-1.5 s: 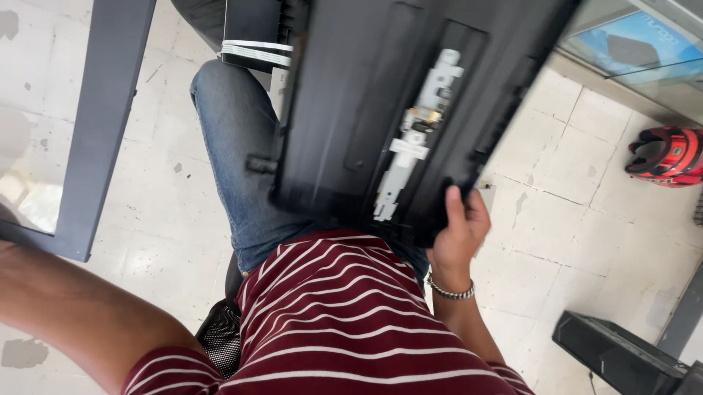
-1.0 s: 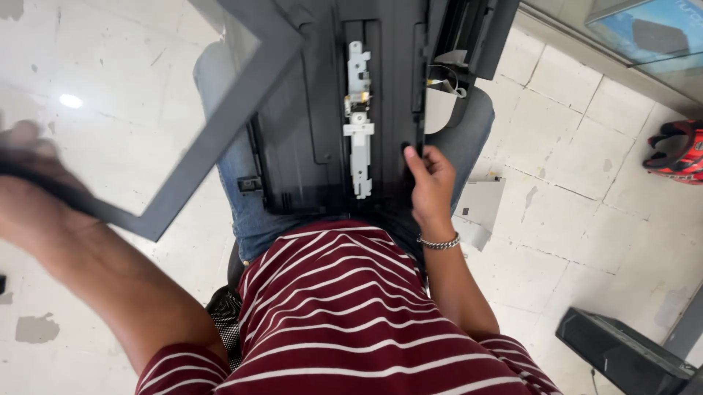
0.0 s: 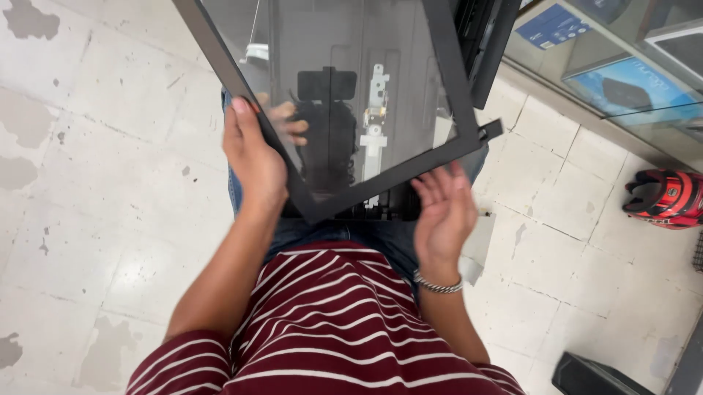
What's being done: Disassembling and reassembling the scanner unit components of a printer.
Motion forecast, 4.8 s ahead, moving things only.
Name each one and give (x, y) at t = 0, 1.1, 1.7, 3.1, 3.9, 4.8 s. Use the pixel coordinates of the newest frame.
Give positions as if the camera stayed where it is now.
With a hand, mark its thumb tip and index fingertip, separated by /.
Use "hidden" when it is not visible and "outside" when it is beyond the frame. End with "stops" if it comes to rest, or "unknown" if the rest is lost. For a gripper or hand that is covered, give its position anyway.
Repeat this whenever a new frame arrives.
black plastic scanner base with metal carriage: (351, 93) (351, 93) (351, 93) (353, 109) (351, 107) (338, 114)
scanner glass panel with dark frame: (335, 66) (372, 129) (371, 129) (359, 110) (360, 107) (354, 110)
left hand: (236, 102)/(266, 103) (181, 150)/(271, 131) (291, 158)/(297, 165) (287, 123)/(264, 99) (274, 120)/(266, 103) (260, 197)/(251, 172)
right hand: (462, 182)/(454, 165) (389, 41)/(408, 49) (489, 52)/(497, 39) (434, 151)/(437, 144) (433, 151)/(438, 145) (419, 145)/(435, 144)

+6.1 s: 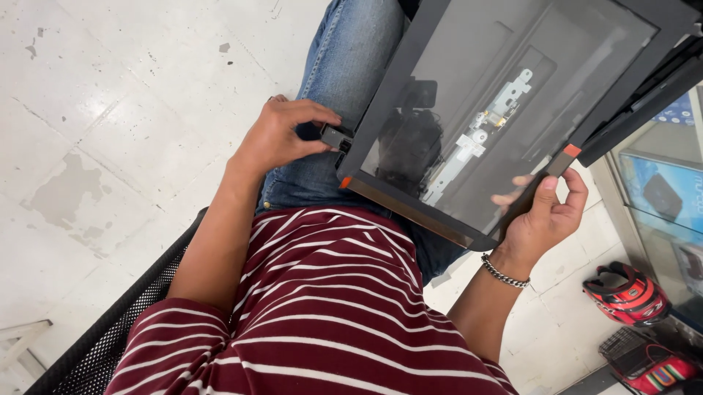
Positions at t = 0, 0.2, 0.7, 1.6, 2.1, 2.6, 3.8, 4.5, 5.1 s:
black plastic scanner base with metal carriage: (483, 110) (483, 101) (478, 104) (482, 112) (499, 133) (526, 152) (454, 240) (441, 251) (449, 244)
scanner glass panel with dark frame: (500, 104) (495, 95) (491, 91) (497, 106) (526, 133) (550, 155) (470, 251) (457, 262) (462, 253)
left hand: (335, 152)/(337, 124) (337, 152)/(337, 124) (334, 152)/(340, 116) (433, 64)/(422, 22) (432, 98)/(449, 79) (486, 106)/(512, 74) (436, 248)/(465, 198) (429, 244)/(439, 192) (428, 250)/(439, 194)
right hand: (552, 177)/(559, 172) (554, 178)/(563, 172) (545, 177)/(557, 173) (532, 181)/(540, 182) (562, 186)/(566, 187) (588, 208)/(588, 210) (496, 260)/(489, 255) (462, 268)/(490, 259) (459, 265)/(478, 266)

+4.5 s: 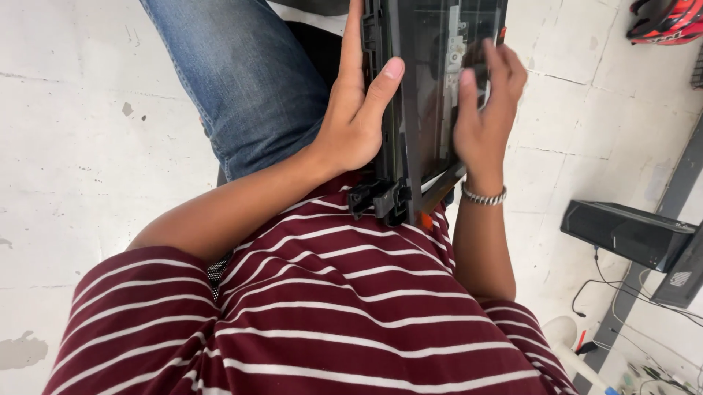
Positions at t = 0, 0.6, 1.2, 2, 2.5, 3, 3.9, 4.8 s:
black plastic scanner base with metal carriage: (423, 71) (425, 56) (427, 43) (429, 45) (429, 62) (430, 74) (445, 66) (446, 80)
scanner glass panel with dark frame: (448, 66) (446, 51) (449, 35) (454, 36) (449, 53) (449, 66) (459, 58) (458, 70)
left hand: (391, 62)/outside (392, 65)/outside (376, 76)/(359, 4) (371, 63)/(357, 0) (367, 69)/(363, 19) (365, 197)/(358, 165) (363, 186)/(356, 157) (365, 191)/(352, 155)
right hand: (464, 74)/(488, 40) (461, 77)/(486, 66) (517, 54)/(509, 86) (523, 68)/(501, 86) (518, 89)/(507, 99) (524, 94)/(509, 108) (530, 100)/(516, 122) (523, 94)/(517, 105)

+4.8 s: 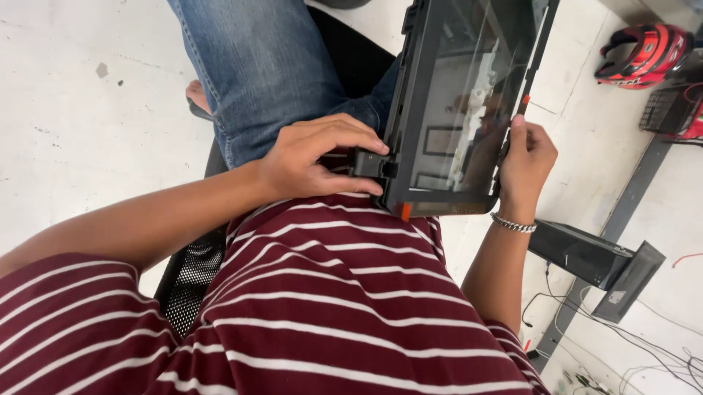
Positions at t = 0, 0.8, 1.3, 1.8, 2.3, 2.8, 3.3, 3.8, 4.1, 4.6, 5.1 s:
black plastic scanner base with metal carriage: (461, 93) (456, 93) (463, 88) (511, 26) outside outside outside outside outside outside outside
scanner glass panel with dark frame: (475, 86) (467, 88) (468, 84) (515, 20) outside outside outside outside outside outside outside
left hand: (386, 188)/(381, 151) (370, 116)/(378, 103) (411, 114)/(415, 79) outside outside outside outside outside outside outside outside
right hand: (520, 118)/(512, 127) (512, 125)/(493, 125) (522, 127)/(516, 107) (612, 79)/(611, 31) outside outside (579, 11)/outside (580, 22)/outside outside outside (577, 27)/(614, 11)

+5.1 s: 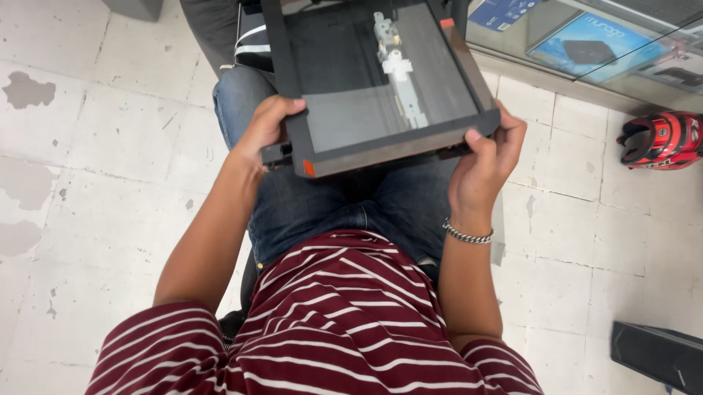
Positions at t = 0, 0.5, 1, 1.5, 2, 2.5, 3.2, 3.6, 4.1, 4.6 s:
black plastic scanner base with metal carriage: (373, 66) (387, 84) (394, 103) (419, 108) (450, 156) (362, 163) (291, 133) (294, 133) (297, 141) (296, 148)
scanner glass panel with dark frame: (376, 60) (387, 80) (397, 100) (422, 105) (464, 144) (364, 163) (289, 136) (295, 135) (298, 144) (295, 149)
left hand: (302, 103)/(299, 106) (348, 144)/(345, 126) (366, 186)/(358, 154) (395, 215)/(397, 178) (391, 309)/(431, 259) (254, 58)/(269, 63) (152, 60)/(163, 76) (172, 75)/(177, 81) (160, 84)/(178, 90) (172, 90)/(166, 84)
right hand: (473, 130)/(495, 117) (502, 140)/(517, 127) (523, 148)/(535, 130) (556, 150)/(563, 127) (583, 175)/(584, 150) (493, 111)/(477, 84) (382, 52)/(364, 34) (374, 43)/(365, 36) (375, 51)/(374, 43) (376, 56)/(379, 49)

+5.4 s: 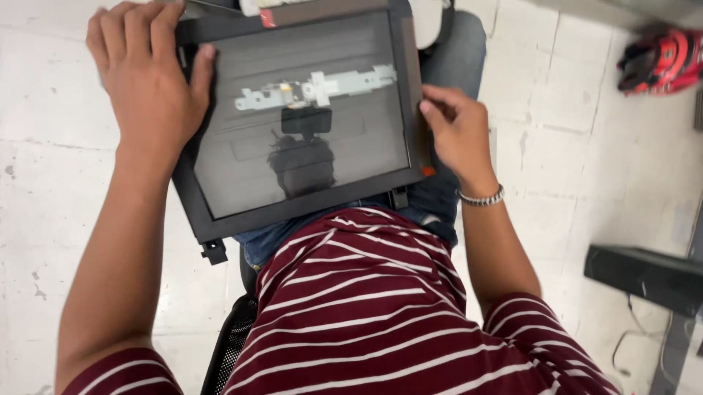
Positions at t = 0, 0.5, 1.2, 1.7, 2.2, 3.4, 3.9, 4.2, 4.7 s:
black plastic scanner base with metal carriage: (299, 110) (308, 100) (287, 109) (288, 111) (299, 115) (324, 122) (348, 89) (348, 90) (341, 99)
scanner glass panel with dark frame: (299, 113) (302, 105) (284, 114) (285, 117) (297, 118) (325, 126) (349, 89) (350, 89) (341, 99)
right hand: (425, 101)/(423, 86) (434, 166)/(437, 160) (424, 82)/(396, 92) (421, 83)/(399, 98) (420, 88)/(421, 66) (436, 20)/(441, 16) (475, 11)/outside (463, 15)/outside (467, 18)/outside

